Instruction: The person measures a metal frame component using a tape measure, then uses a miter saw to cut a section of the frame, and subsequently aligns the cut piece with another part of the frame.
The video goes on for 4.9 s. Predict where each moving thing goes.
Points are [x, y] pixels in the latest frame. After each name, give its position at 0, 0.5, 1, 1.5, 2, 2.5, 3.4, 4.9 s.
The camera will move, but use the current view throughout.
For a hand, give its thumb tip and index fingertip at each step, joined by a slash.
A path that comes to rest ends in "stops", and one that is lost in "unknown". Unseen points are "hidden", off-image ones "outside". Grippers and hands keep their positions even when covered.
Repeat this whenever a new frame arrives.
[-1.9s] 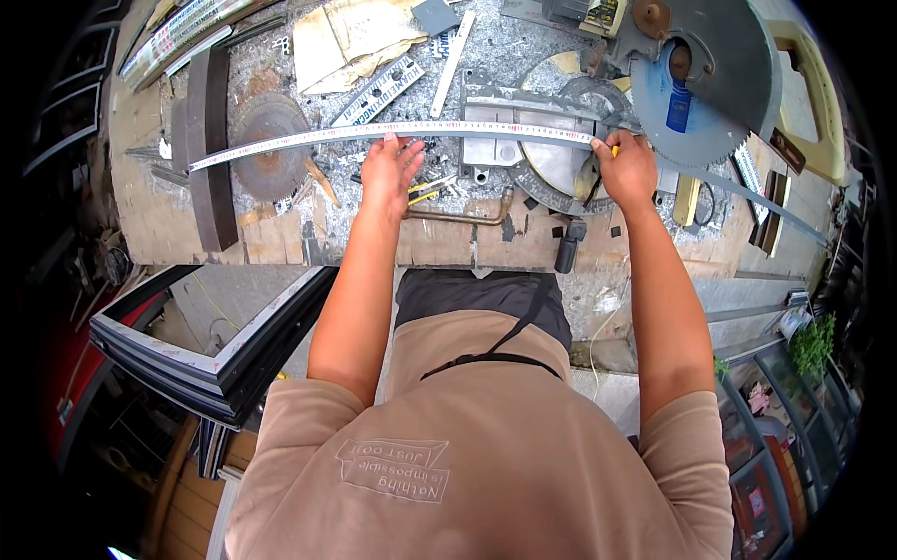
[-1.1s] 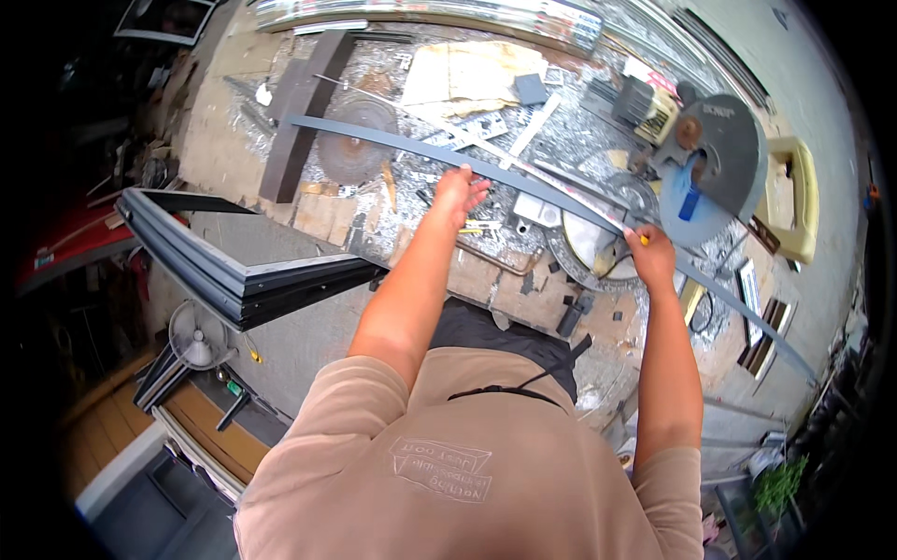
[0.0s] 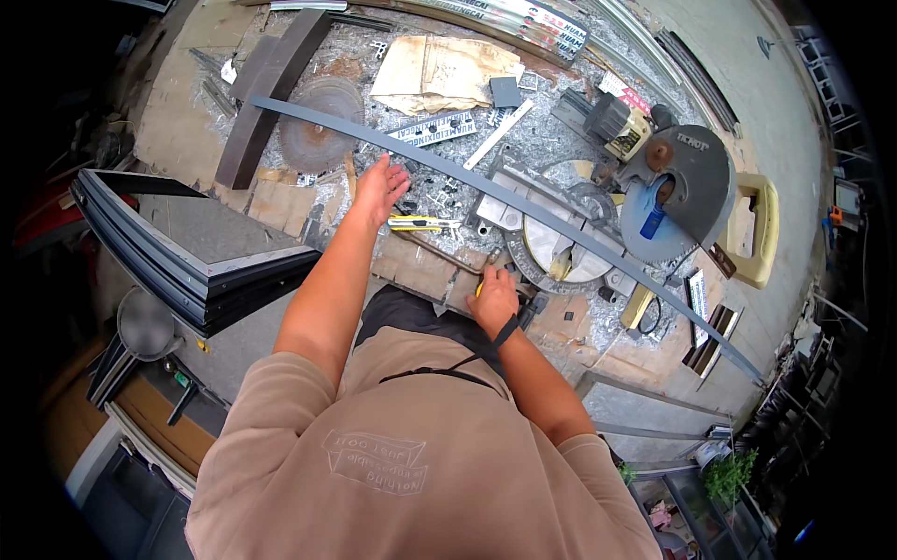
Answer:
yellow tape measure: [481, 290] [501, 288] stops
grey metal profile strip: [540, 216] [548, 220] [542, 231] [549, 238] [577, 202] [577, 186] [584, 180] [570, 245]
left hand: [385, 156]/[393, 161] [393, 132]/[407, 140] [408, 155]/[424, 163] [485, 228]/[493, 211] [511, 238]/[506, 219] [524, 232]/[521, 225] [529, 228]/[524, 223] [470, 204]/[463, 189]
right hand: [473, 298]/[487, 273] [519, 279]/[535, 254] [565, 267]/[589, 238] [621, 306]/[634, 293] [655, 319]/[668, 307] [660, 316]/[672, 303] [664, 316]/[675, 297] [615, 275]/[623, 255]

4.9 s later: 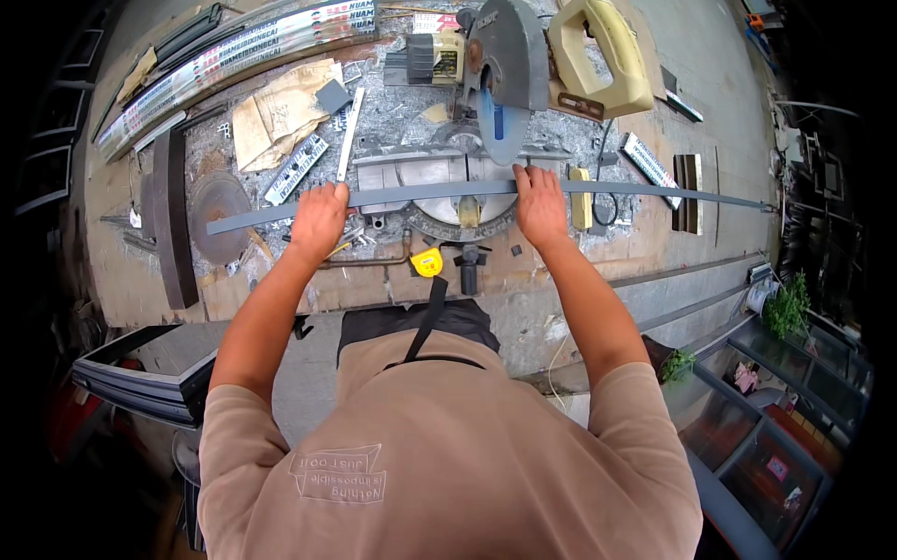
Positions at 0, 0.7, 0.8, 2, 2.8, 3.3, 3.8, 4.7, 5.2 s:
grey metal profile strip: [469, 188] [461, 168] [462, 167] [450, 168] [462, 164] [453, 164] [444, 164] stops
miter saw with cream handle: [516, 73] [516, 73] [516, 73] [516, 73] [516, 73] [517, 115] [502, 167] stops
left hand: [353, 210]/[339, 202] [324, 188]/[313, 182] [323, 188]/[313, 183] [361, 188]/[347, 168] stops
right hand: [527, 189]/[523, 167] [518, 168]/[511, 179] [518, 168]/[510, 178] [507, 166]/[500, 171] [667, 51]/[649, 49] [606, 100]/[619, 68] [568, 213]/[585, 190] stops

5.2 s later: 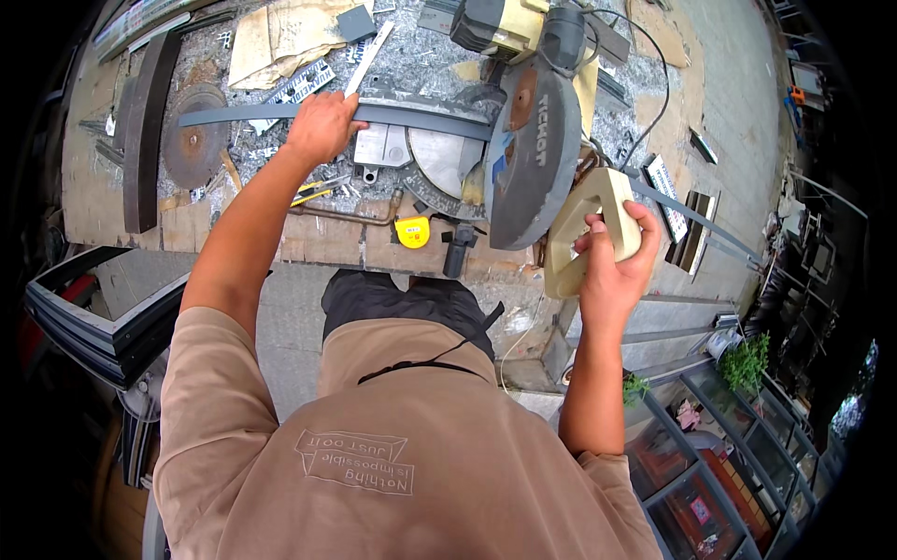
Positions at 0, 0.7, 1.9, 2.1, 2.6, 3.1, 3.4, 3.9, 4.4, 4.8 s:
grey metal profile strip: [455, 126] [461, 127] [463, 128] [465, 129] [461, 128] [395, 115] [382, 108] [367, 104] [354, 109] [354, 110]
miter saw with cream handle: [535, 147] [535, 150] [533, 149] [533, 150] [530, 151] [518, 139] [509, 135] [535, 114] [575, 77] [588, 51]
left hand: [363, 124]/[348, 108] [363, 123]/[350, 105] [362, 123]/[348, 104] [362, 122]/[349, 105] [361, 122]/[349, 104] [347, 121]/[340, 102] [340, 116]/[332, 100] [342, 116]/[327, 107] [348, 121]/[335, 106] [350, 124]/[340, 102]
right hand: [600, 224]/[625, 207] [601, 224]/[626, 205] [595, 228]/[620, 209] [594, 230]/[619, 211] [591, 230]/[616, 212] [564, 236]/[591, 221] [545, 242]/[570, 229] [586, 205]/[614, 188] [680, 77]/[703, 67] [751, 200]/[714, 181]

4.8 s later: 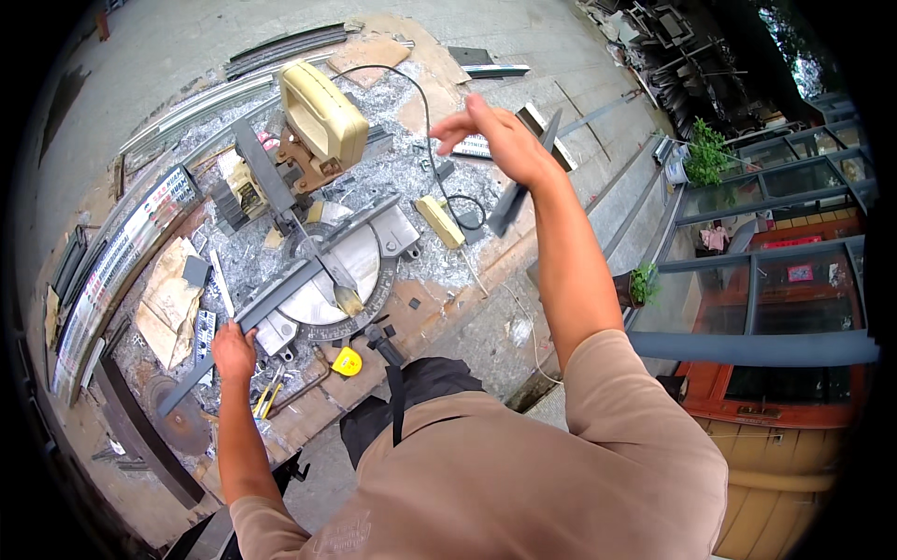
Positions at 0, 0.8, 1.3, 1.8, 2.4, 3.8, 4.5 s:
grey metal profile strip: [245, 323] [242, 326] [249, 361] [265, 382] [303, 401] [383, 402] [385, 410]
grey metal profile offcut: [526, 175] [570, 160] [571, 148] [568, 154] stops
left hand: [252, 335]/[234, 327] [244, 341]/[231, 340] [256, 372]/[240, 368] [272, 393]/[258, 389] [318, 410]/[301, 404] [324, 444]/[324, 429] [339, 466]/[344, 447]
right hand: [464, 109]/[440, 131] [555, 172]/[549, 178] [572, 150]/[556, 152] [535, 247]/[526, 252] [416, 374]/[412, 374] [501, 338]/[491, 351] [499, 334]/[490, 348]

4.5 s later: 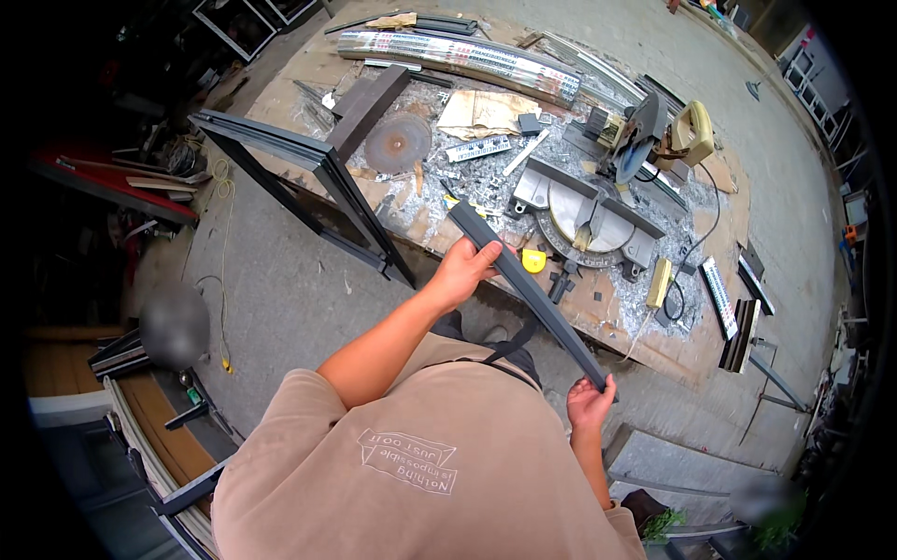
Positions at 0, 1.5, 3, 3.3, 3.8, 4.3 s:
grey metal profile strip: [530, 291] [491, 273] [448, 272] [412, 306] [312, 305] [300, 228]
grey metal profile strip: hidden hidden hidden hidden [233, 316] [206, 287]
left hand: [496, 243]/[507, 249] [455, 215]/[465, 216] [457, 309]/[458, 288] [391, 320]/[396, 297] [238, 324]/[230, 317] [201, 283]/[203, 283]
right hand: [612, 376]/[597, 376] [570, 369]/[552, 376] [507, 321]/[510, 302] [381, 330]/[377, 294] [302, 313]/[308, 294] [309, 217]/[319, 214]

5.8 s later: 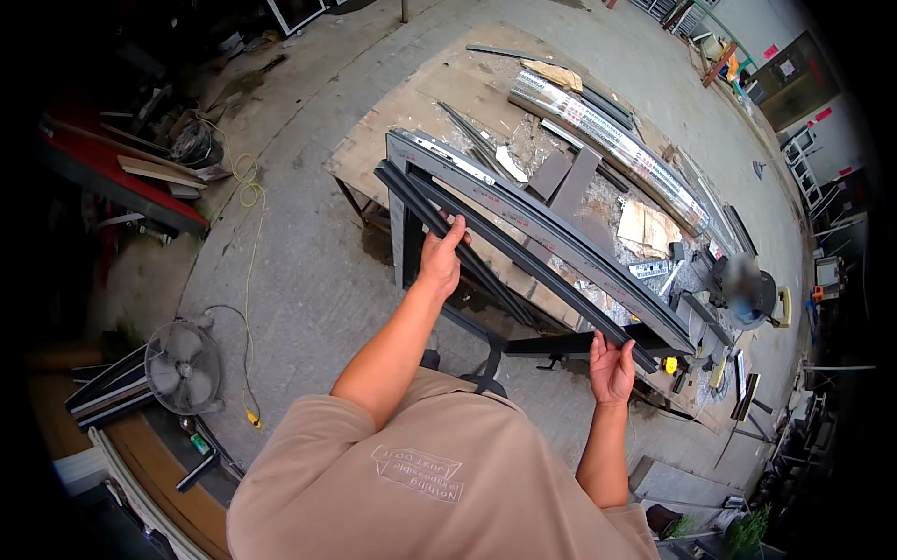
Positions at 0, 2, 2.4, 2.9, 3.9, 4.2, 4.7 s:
grey metal profile strip: [533, 263] [564, 278] [565, 277] stops
grey metal profile strip: [455, 245] [461, 235] [473, 232] [480, 233] [476, 232] [479, 233] [483, 233]
left hand: [460, 218]/[460, 209] [428, 185]/[439, 187] [435, 183]/[442, 185] [437, 182]/[450, 180] stops
right hand: [633, 343]/[621, 328] [614, 314]/[599, 298] [614, 310]/[606, 297] [615, 309]/[611, 289] [617, 312]/[606, 304] stops

